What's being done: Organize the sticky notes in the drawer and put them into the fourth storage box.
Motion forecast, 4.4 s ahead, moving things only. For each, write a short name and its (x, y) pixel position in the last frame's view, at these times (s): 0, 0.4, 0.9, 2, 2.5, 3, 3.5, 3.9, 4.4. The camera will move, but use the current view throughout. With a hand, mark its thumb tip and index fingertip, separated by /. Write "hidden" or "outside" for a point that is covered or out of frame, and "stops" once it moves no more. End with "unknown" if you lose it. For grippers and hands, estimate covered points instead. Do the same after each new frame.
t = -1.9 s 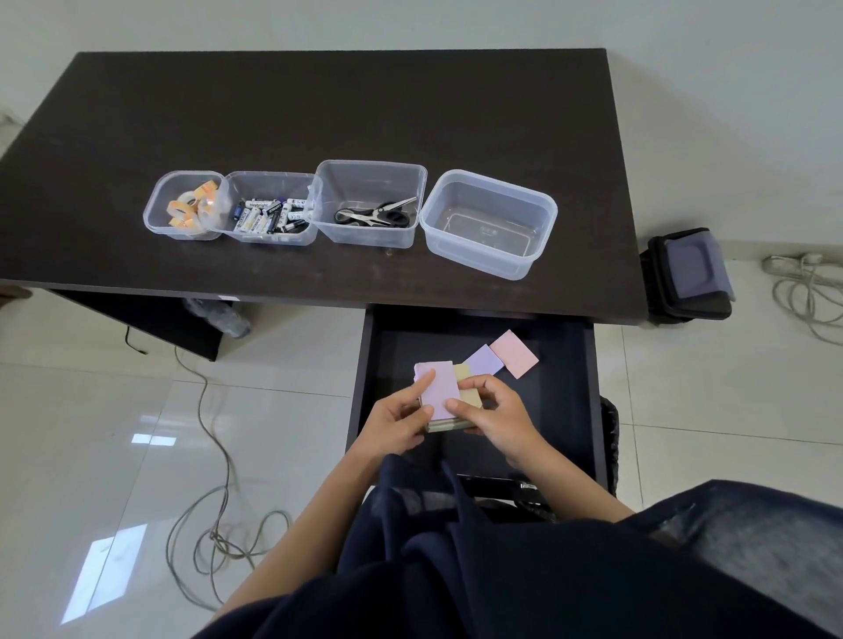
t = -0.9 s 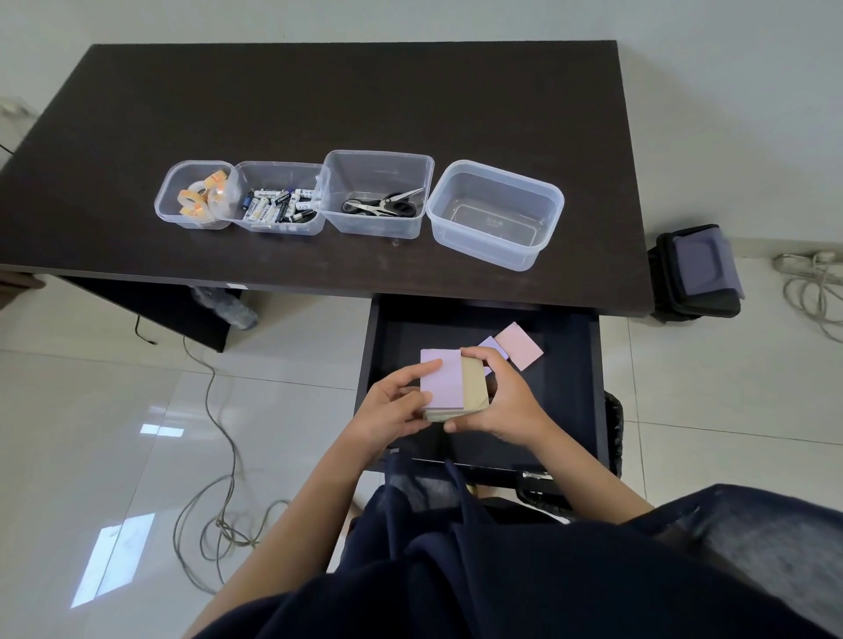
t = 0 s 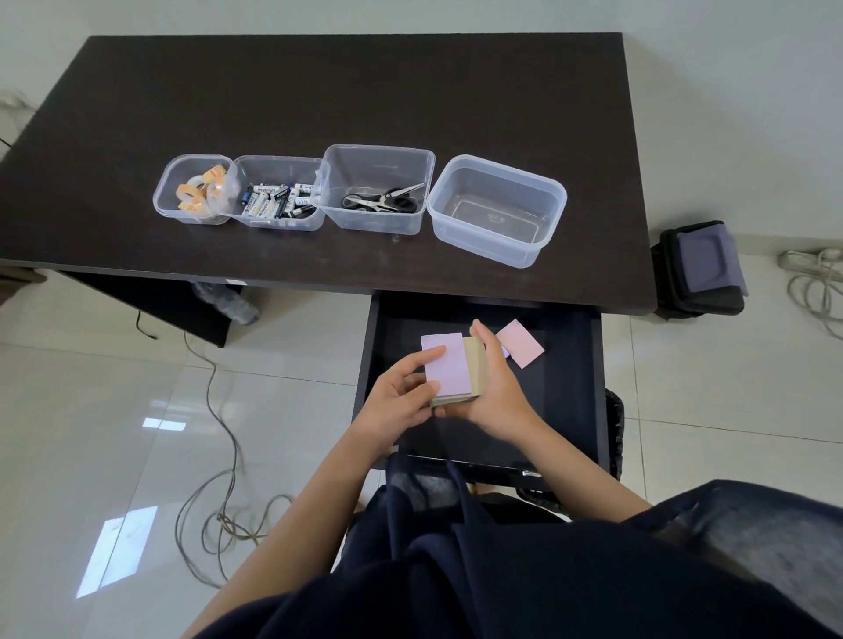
stack of yellow and lilac sticky notes: (453, 369) (451, 369) (409, 382) (473, 376) (462, 394) (477, 393) (473, 379) (464, 383) (466, 391)
pink sticky note pad: (520, 343) (520, 343) (519, 337) (494, 333) (468, 367) (482, 360) (480, 343) (472, 346) (463, 357)
left hand: (442, 384)/(451, 352) (432, 382)/(443, 347) (390, 396)/(397, 361) (459, 380)/(468, 339) (456, 394)/(459, 341) (471, 387)/(466, 334) (473, 373)/(465, 319) (454, 367)/(453, 320) (446, 368)/(447, 326)
right hand: (433, 414)/(472, 325) (438, 418)/(473, 324) (500, 354)/(523, 327) (511, 317)/(518, 301) (476, 349)/(483, 329) (482, 353)/(495, 320) (488, 343)/(498, 327) (479, 352)/(490, 331) (463, 367)/(476, 340)

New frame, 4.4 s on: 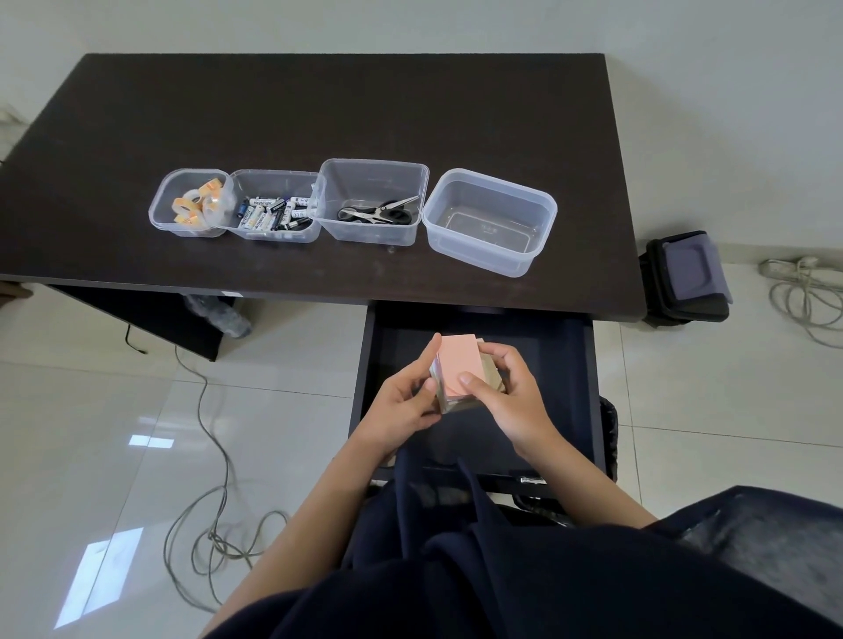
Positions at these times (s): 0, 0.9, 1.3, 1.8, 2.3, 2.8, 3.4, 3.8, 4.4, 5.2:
stack of yellow and lilac sticky notes: (464, 398) (451, 409) (417, 408) (410, 407) (448, 419) (453, 415) (445, 407) (455, 401) (471, 317) (459, 227)
pink sticky note pad: (461, 364) (440, 380) (401, 394) (393, 393) (435, 402) (437, 392) (421, 382) (429, 345) (443, 279) (440, 207)
purple sticky note pad: (482, 358) (482, 358) (482, 358) (476, 361) (480, 361) (461, 371) (445, 366) (454, 359) (477, 264) (454, 184)
left hand: (444, 376)/(444, 333) (428, 392)/(425, 363) (390, 408)/(384, 377) (382, 407)/(380, 376) (422, 411)/(419, 381) (437, 394)/(432, 364) (425, 384)/(423, 353) (436, 378)/(428, 338) (448, 296)/(446, 249) (423, 222)/(428, 200)
right hand: (460, 374)/(473, 347) (469, 375)/(464, 364) (479, 376)/(498, 354) (478, 380)/(491, 361) (490, 359)/(507, 338) (465, 387)/(475, 381) (441, 383)/(454, 331) (444, 382)/(459, 326) (459, 280)/(470, 237) (442, 195)/(469, 185)

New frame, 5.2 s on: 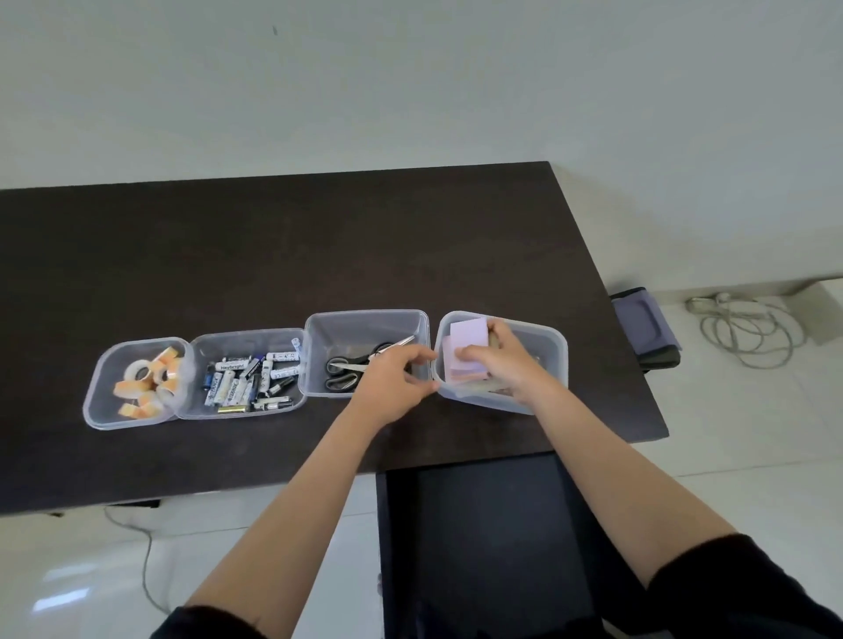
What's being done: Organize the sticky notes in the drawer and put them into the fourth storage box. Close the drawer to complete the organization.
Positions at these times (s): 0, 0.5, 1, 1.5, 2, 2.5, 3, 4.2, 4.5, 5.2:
black desk drawer: (507, 557) (507, 557) (507, 557) (507, 557) (507, 557) (507, 557) (507, 557) (512, 541) (512, 530) (494, 472)
left hand: (438, 384)/(437, 355) (441, 380)/(442, 346) (442, 380)/(440, 348) (442, 380)/(440, 349) (442, 396)/(441, 346) (444, 396)/(442, 348) (431, 414)/(421, 372) outside outside (397, 502)/(350, 462)
right hand: (453, 350)/(471, 325) (455, 358)/(485, 325) (467, 358)/(484, 334) (455, 352)/(462, 335) (456, 372)/(464, 343) (448, 387)/(453, 341) (459, 400)/(485, 347) outside outside (479, 490)/(555, 482)

